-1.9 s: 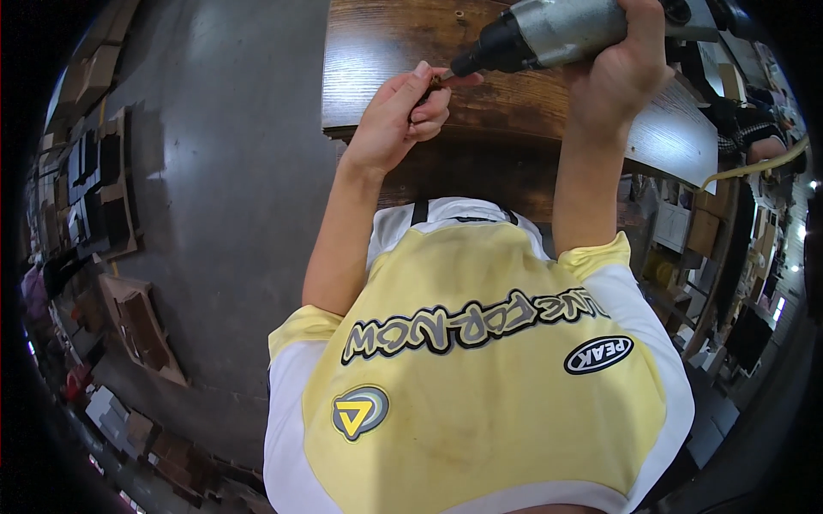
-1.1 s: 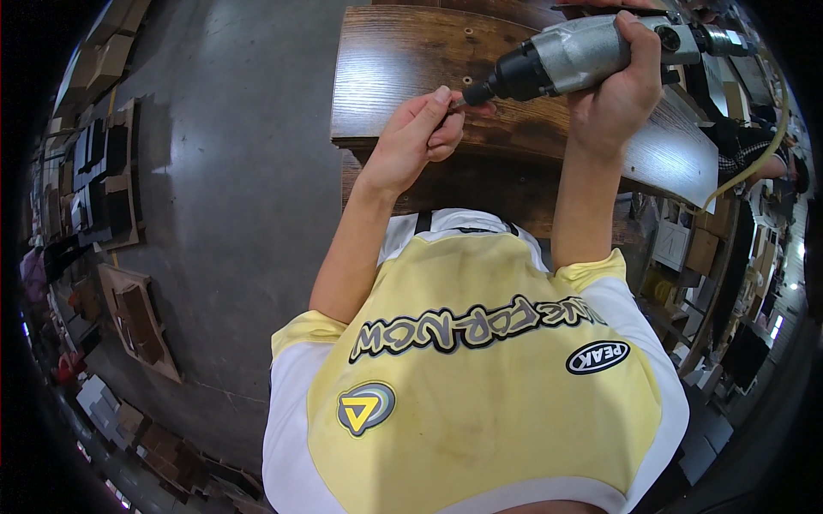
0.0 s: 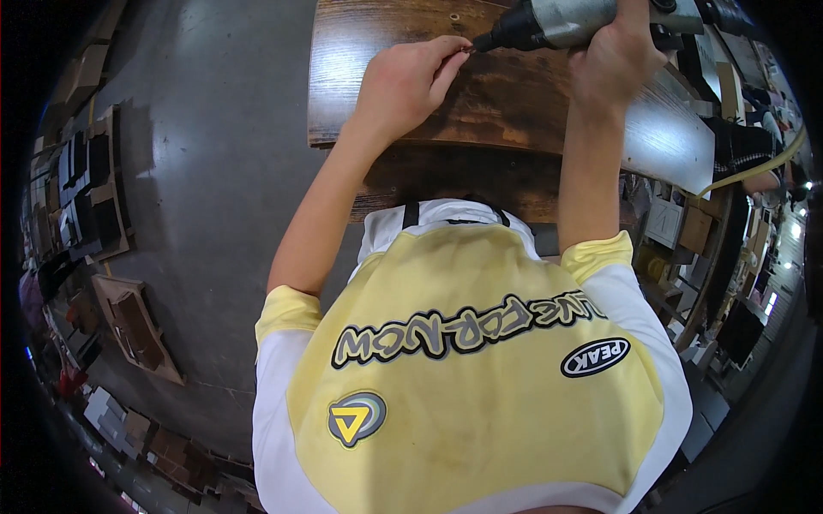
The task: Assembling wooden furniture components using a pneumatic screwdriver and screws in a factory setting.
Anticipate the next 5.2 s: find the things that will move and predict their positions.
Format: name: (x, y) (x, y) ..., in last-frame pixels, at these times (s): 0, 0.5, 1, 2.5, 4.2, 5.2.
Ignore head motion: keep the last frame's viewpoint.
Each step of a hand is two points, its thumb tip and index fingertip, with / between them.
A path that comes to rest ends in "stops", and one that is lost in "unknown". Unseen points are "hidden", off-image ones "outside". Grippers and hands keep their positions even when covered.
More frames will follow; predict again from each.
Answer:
silver and black pneumatic screwdriver: (576, 18) (518, 2) outside outside (711, 231) (719, 222)
handful of brass screw inserts: hidden hidden hidden hidden (577, 215) (639, 226)
brass screw insert: (469, 50) (462, 35) (457, 13) hidden hidden hidden
left hand: (466, 59)/(464, 43) (462, 46)/(462, 33) (441, 41)/(443, 36) (422, 22)/(425, 26) (584, 187)/(595, 202) (652, 236)/(644, 228)
right hand: outside outside outside outside (736, 226)/(733, 207) (742, 220)/(740, 199)

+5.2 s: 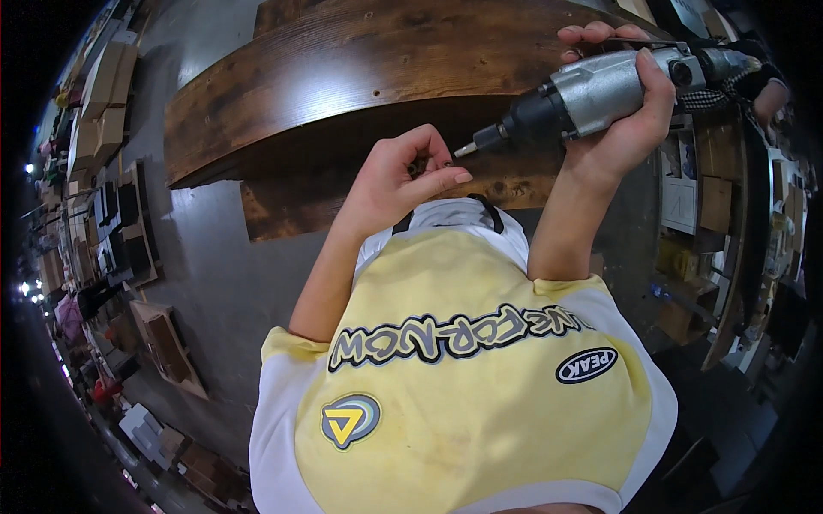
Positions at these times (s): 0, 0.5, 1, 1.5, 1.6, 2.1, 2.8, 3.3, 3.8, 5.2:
silver and black pneumatic screwdriver: (599, 93) (550, 87) (555, 74) (538, 67) (535, 65) (540, 71) (552, 76) (569, 81) (565, 81) (462, 68)
handful of brass screw inserts: (419, 166) (418, 168) (417, 171) (416, 169) (413, 170) (420, 181) (404, 180) (394, 173) (398, 177) hidden
brass screw insert: hidden (459, 175) (452, 164) (461, 168) (460, 167) (467, 175) (460, 176) (445, 159) (444, 158) (421, 123)
left hand: (465, 175)/(439, 167) (467, 183)/(441, 168) (454, 171)/(431, 159) (452, 174)/(443, 162) (451, 173)/(446, 163) (447, 175)/(449, 165) (441, 172)/(456, 166) (428, 153)/(445, 150) (426, 151)/(437, 143) (407, 131)/(406, 114)
right hand: (648, 62)/(617, 27) (596, 36)/(572, 13) (592, 32)/(563, 10) (574, 17)/(548, 1) (571, 16)/(551, 0) (562, 25)/(539, 11) (583, 32)/(552, 15) (610, 45)/(579, 22) (604, 46)/(574, 26) (479, 20)/outside

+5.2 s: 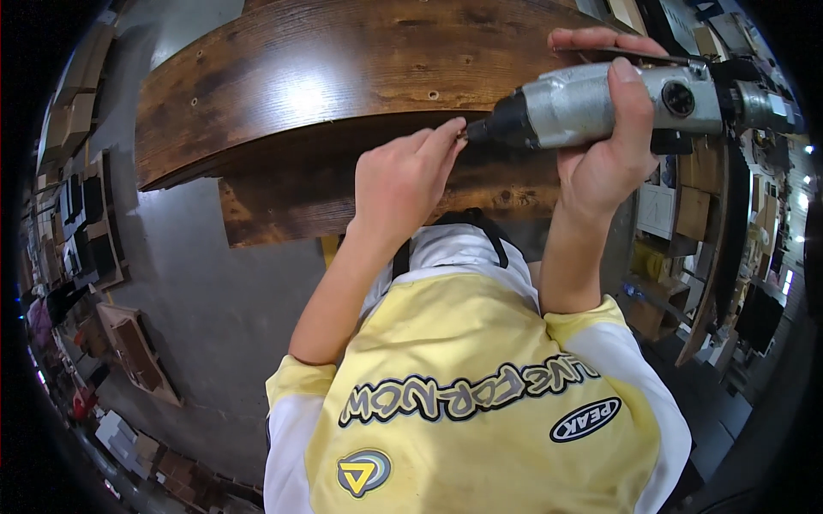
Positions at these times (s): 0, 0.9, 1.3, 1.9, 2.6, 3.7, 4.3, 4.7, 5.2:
silver and black pneumatic screwdriver: (579, 105) (504, 57) (485, 51) (469, 51) (624, 28) (570, 94) (586, 104) (605, 105) (587, 71)
handful of brass screw inserts: hidden hidden hidden hidden hidden (445, 190) (431, 176) (422, 168) hidden
brass screw insert: (463, 134) (440, 104) (428, 95) (429, 96) (440, 90) stops
brass screw insert: hidden hidden hidden hidden hidden (453, 181) (459, 179) (469, 160) (464, 127)
left hand: (459, 144)/(461, 125) (437, 111)/(434, 96) (383, 75)/(382, 65) (352, 45)/(352, 37) (305, 69)/(334, 72) (453, 157)/(496, 171) (463, 163)/(496, 167) (470, 164)/(468, 165) (463, 141)/(461, 125)
right hand: (620, 68)/(620, 35) (550, 11)/outside (514, 3)/outside outside (695, 15)/outside (625, 59)/(606, 33) (645, 70)/(629, 36) (645, 79)/(631, 49) (611, 36)/(618, 24)

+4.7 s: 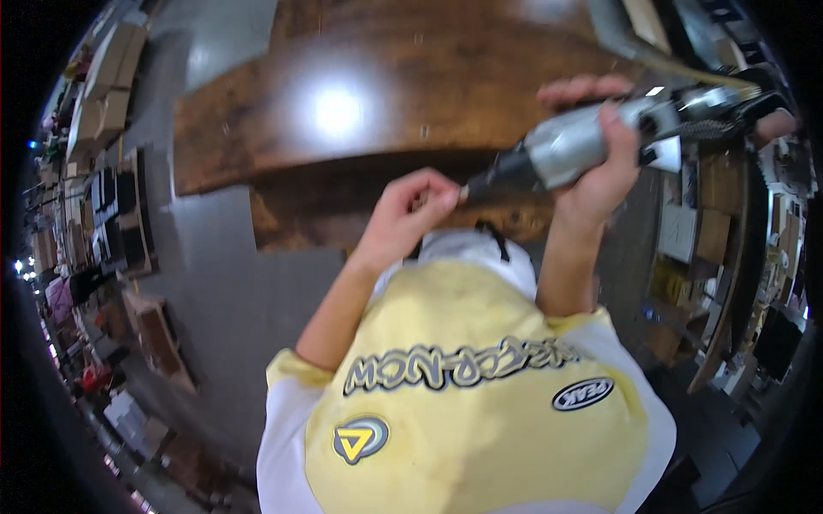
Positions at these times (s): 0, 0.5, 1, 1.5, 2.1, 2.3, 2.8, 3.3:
silver and black pneumatic screwdriver: (570, 145) (552, 115) (495, 63) outside outside outside outside (542, 89)
brass screw insert: (462, 194) (459, 165) (449, 113) (439, 41) (433, 31) (433, 35) (422, 39) hidden
left hand: (459, 198)/(461, 198) (456, 177)/(455, 163) (448, 119)/(440, 112) (410, 88)/(410, 84) (412, 86)/(412, 84) (412, 89)/(413, 87) (402, 87)/(402, 86) (378, 101)/(385, 90)
right hand: (608, 116)/(598, 87) (575, 78)/(585, 62) (503, 28)/(517, 16) outside outside outside outside (580, 49)/(577, 33)

